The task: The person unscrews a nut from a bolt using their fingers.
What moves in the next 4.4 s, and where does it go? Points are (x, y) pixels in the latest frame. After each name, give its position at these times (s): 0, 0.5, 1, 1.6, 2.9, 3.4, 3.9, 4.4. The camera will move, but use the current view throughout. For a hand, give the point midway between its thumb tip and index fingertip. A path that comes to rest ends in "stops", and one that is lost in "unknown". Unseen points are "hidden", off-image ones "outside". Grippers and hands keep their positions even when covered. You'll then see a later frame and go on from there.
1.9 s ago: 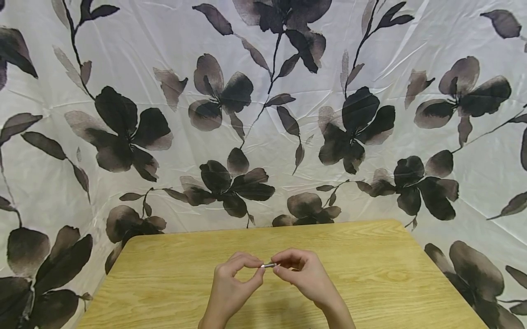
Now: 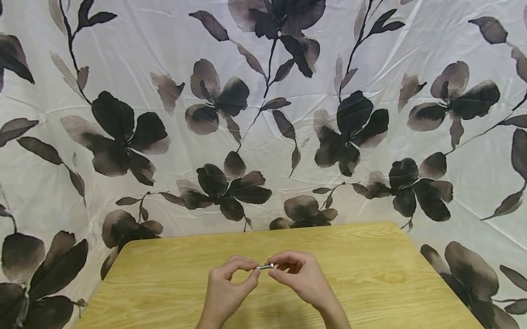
small silver bolt: (264, 267) (264, 267) (262, 264) (266, 268) (260, 273) (261, 292) (266, 304) (266, 310)
small silver nut: (272, 266) (274, 266) (270, 263) (273, 267) (285, 272) (283, 290) (281, 301) (279, 305)
left hand: (252, 267) (252, 265) (251, 264) (255, 269) (250, 275) (251, 291) (257, 303) (255, 309)
right hand: (261, 265) (261, 265) (263, 262) (263, 264) (273, 271) (271, 290) (271, 299) (267, 307)

